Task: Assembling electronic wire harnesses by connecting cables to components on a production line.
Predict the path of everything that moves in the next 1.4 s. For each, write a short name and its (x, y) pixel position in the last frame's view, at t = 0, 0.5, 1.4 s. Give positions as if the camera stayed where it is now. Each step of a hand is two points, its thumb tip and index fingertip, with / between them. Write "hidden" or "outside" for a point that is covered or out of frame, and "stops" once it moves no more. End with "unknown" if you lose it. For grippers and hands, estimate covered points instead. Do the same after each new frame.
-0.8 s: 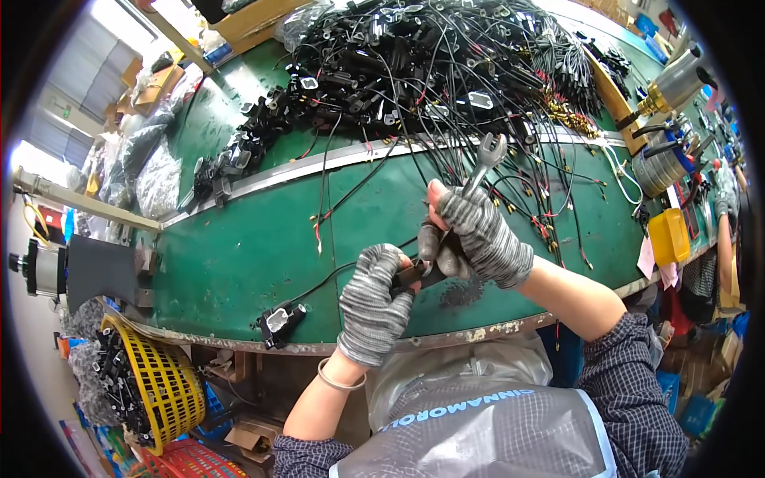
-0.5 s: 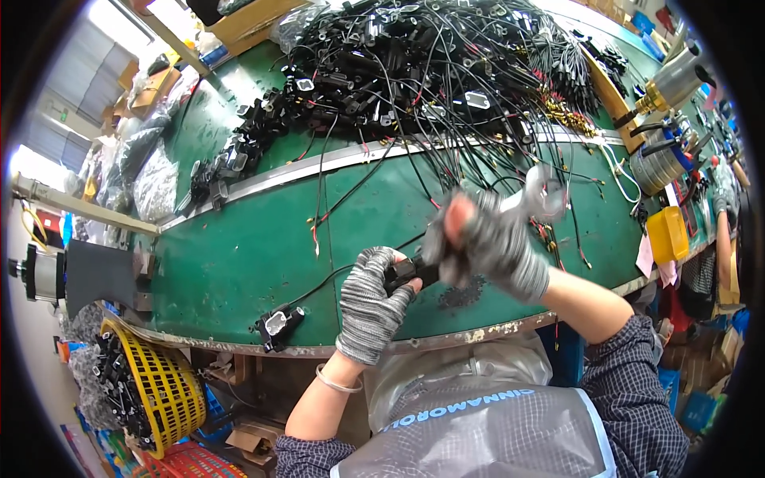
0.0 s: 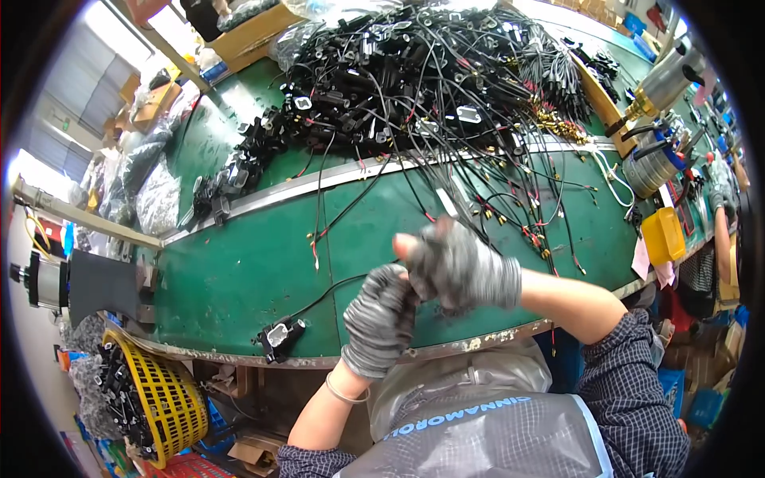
silver open-end wrench: (452, 239) (433, 216) (477, 225)
black plastic component with cable: (410, 290) (409, 279) (403, 276)
right hand: (390, 247)/(415, 267) (394, 222)/(410, 260) (439, 184)/(431, 226)

